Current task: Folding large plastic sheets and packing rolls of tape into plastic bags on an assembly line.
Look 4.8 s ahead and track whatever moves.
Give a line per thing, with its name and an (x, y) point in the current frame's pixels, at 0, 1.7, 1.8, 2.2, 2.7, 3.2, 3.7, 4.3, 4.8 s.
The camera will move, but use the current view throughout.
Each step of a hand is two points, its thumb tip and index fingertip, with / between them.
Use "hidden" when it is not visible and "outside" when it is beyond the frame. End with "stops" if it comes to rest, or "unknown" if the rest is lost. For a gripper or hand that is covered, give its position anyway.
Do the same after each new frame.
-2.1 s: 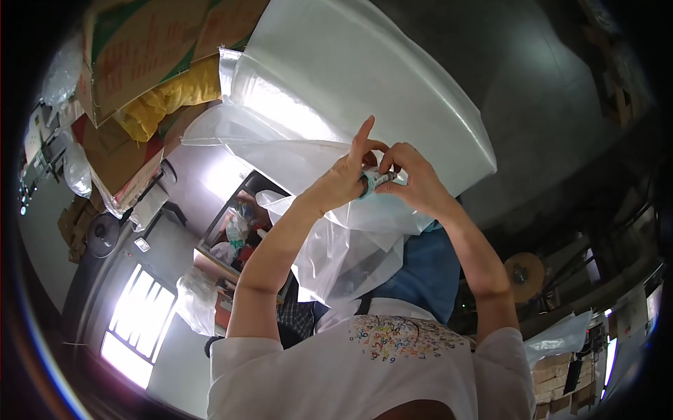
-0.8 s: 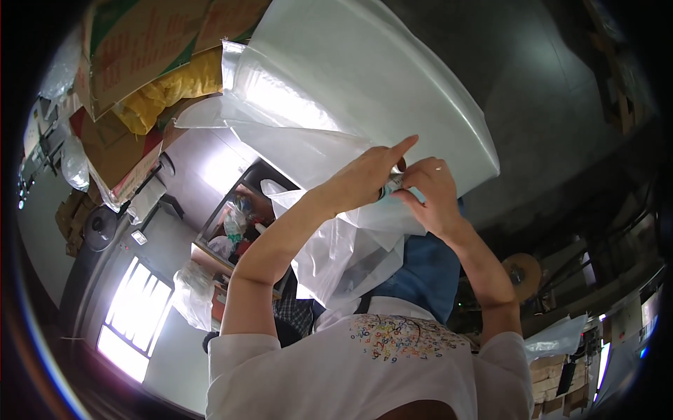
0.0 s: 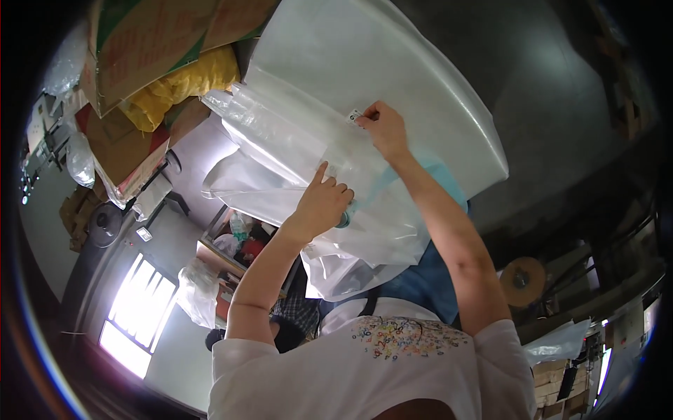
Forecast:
label roll with blue backing strip: (344, 218) (404, 272) (393, 212) (380, 187) (373, 182) (369, 182) (378, 179) (370, 219) (368, 220)
large clear plastic bag: (373, 105) (271, 164) (243, 164) (237, 165) stops
left hand: (338, 202)/(344, 200) (394, 268)/(424, 264) (376, 216)/(409, 195) (370, 186)/(389, 150) (380, 170)/(379, 139) (378, 169)/(379, 135) (380, 171)/(390, 138) (360, 211)/(366, 204) (362, 209)/(374, 199)
right hand: (359, 120)/(367, 117) (358, 250)/(346, 238) (362, 264)/(345, 257) (395, 166)/(397, 162) (387, 177)/(392, 168) (382, 180)/(384, 172) (393, 181)/(394, 175) (364, 129)/(369, 123) (408, 97)/(422, 88)

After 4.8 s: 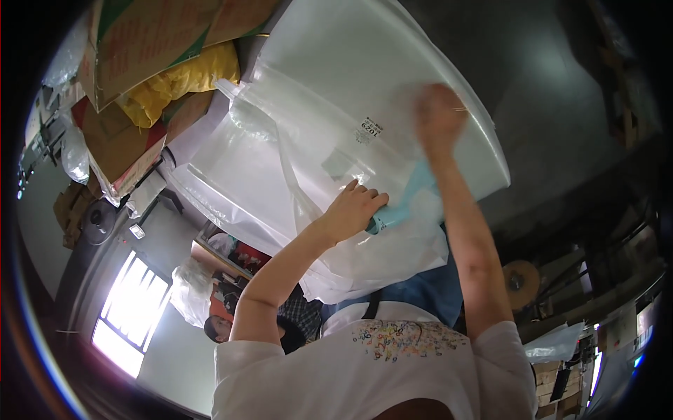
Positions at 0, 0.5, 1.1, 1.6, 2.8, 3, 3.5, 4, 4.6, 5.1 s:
label roll with blue backing strip: (375, 224) (396, 219) (435, 291) (381, 193) (362, 224) (366, 225) (376, 215) (402, 302) (379, 197) (374, 197)
large clear plastic bag: (373, 110) (379, 109) (255, 162) (289, 170) (289, 170) (289, 170) (289, 170) hidden hidden hidden
large clear plastic bag: hidden hidden (416, 108) (416, 108) (416, 108) (416, 108) (384, 113) (338, 137) (291, 171) (291, 171)
left hand: (370, 213)/(382, 203) (383, 220)/(409, 206) (424, 283)/(450, 277) (385, 184)/(385, 135) (349, 212)/(359, 197) (352, 215)/(362, 199) (367, 217)/(383, 199) (388, 297)/(414, 300) (378, 195)/(379, 145) (384, 192)/(366, 131)
right hand: (421, 103)/(434, 93) (473, 99)/(478, 100) (354, 251)/(337, 236) (396, 173)/(389, 160) (381, 133)/(389, 128) (375, 134)/(386, 119) (479, 111)/(485, 121) (380, 246)/(376, 239) (389, 186)/(389, 171) (382, 201)/(380, 187)

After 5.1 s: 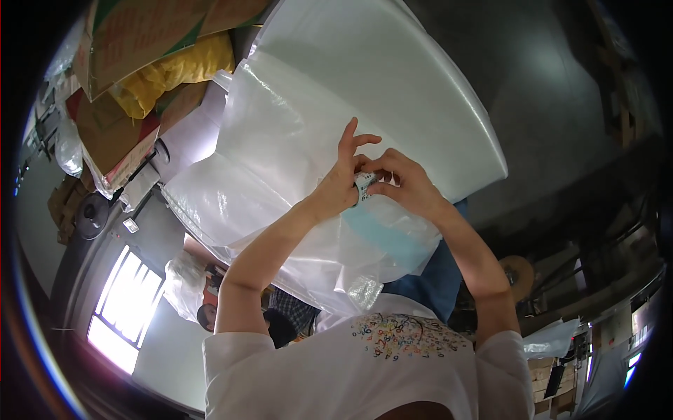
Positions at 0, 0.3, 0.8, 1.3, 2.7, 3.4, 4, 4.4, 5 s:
label roll with blue backing strip: (364, 186) (362, 187) (372, 190) (369, 181) (401, 234) (386, 193) (371, 177) (371, 167) (368, 200)
large clear plastic bag: (384, 89) (384, 89) (384, 89) (384, 89) (371, 87) (291, 140) (279, 148) stops
left hand: (374, 181)/(355, 118) (370, 175)/(356, 119) (379, 184)/(382, 128) (360, 176)/(369, 164) (391, 227)/(416, 222) (385, 201)/(413, 190) (371, 170)/(373, 118) (363, 159)/(375, 146) (357, 194)/(361, 186)
right hand: (372, 190)/(370, 176) (373, 184)/(371, 173) (386, 188)/(387, 182) (421, 114)/(427, 112) (471, 102)/(478, 109) (364, 235)/(355, 231) (382, 182)/(381, 166) (407, 172)/(414, 171) (368, 115)/(376, 101)

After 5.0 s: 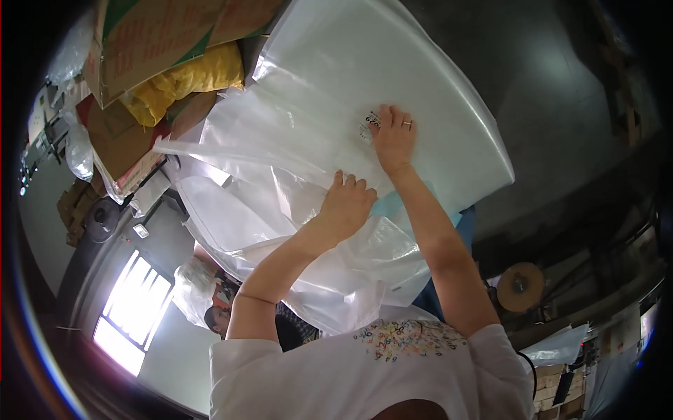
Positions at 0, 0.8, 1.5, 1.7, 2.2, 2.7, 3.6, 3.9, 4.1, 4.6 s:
label roll with blue backing strip: (374, 208) (393, 239) (376, 187) (373, 186) (373, 174) (374, 202) (499, 252) (504, 296) (507, 295) (532, 310)
large clear plastic bag: (384, 105) (381, 111) (289, 150) (289, 150) (289, 150) (289, 150) (431, 82) (367, 86) hidden hidden
left hand: (364, 202)/(367, 195) (381, 236)/(413, 234) (370, 179)/(377, 125) (367, 181)/(374, 122) (364, 171)/(380, 160) (365, 196)/(372, 186) (483, 281)/(489, 266) (493, 312)/(493, 302) (498, 302)/(497, 294) (513, 327)/(519, 318)
right hand: (374, 125)/(381, 111) (486, 154)/(487, 156) (389, 184)/(381, 165) (385, 193)/(376, 173) (418, 144)/(425, 140) (376, 122)/(380, 111) (535, 98)/(543, 85) (325, 118)/(320, 68) (268, 195)/(287, 141) (456, 133)/(463, 129)

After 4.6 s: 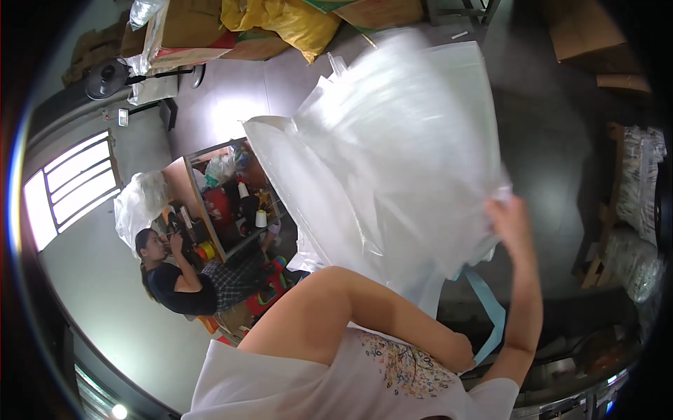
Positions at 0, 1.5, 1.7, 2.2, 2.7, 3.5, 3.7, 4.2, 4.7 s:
label roll with blue backing strip: (471, 361) (356, 257) (489, 294) (432, 345) (383, 312) (350, 262) (361, 260) (361, 277) (436, 340)
left hand: (452, 369)/(457, 365) (366, 272)/(374, 254) (468, 293)/(488, 288) (425, 346)/(425, 343) (372, 306)/(387, 302) (342, 257)/(355, 250) (350, 258)/(360, 252) (359, 271)/(367, 265) (437, 333)/(445, 329)
right hand: (489, 207)/(491, 207) (568, 209)/(571, 209) (608, 231)/(614, 227) (459, 160)/(464, 151) (545, 215)/(544, 209) (451, 185)/(456, 178) (565, 223)/(566, 224) (419, 169)/(427, 165) (546, 200)/(545, 199)

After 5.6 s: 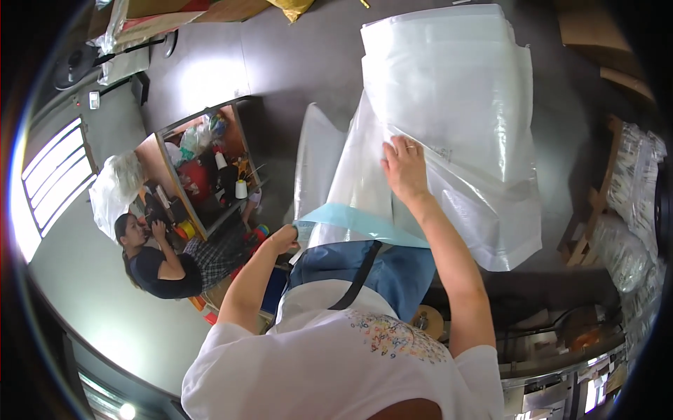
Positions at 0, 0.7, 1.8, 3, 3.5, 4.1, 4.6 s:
label roll with blue backing strip: (296, 236) (382, 325) (403, 263) (374, 213) hidden hidden hidden
bunch of clear plastic bags: hidden hidden (355, 179) (385, 153) (369, 183) (332, 146) (422, 125)
left hand: (296, 238)/(300, 231) (386, 302)/(401, 293) (401, 260)/(408, 253) (379, 207)/(379, 201) (399, 234)/(391, 221) (375, 241)/(375, 232) (439, 232)/(441, 228)
right hand: (390, 163)/(392, 149) (500, 122)/(515, 110) (463, 189)/(470, 169) (407, 231)/(407, 228) (364, 234)/(348, 222) (360, 136)/(363, 117) (514, 205)/(513, 201)

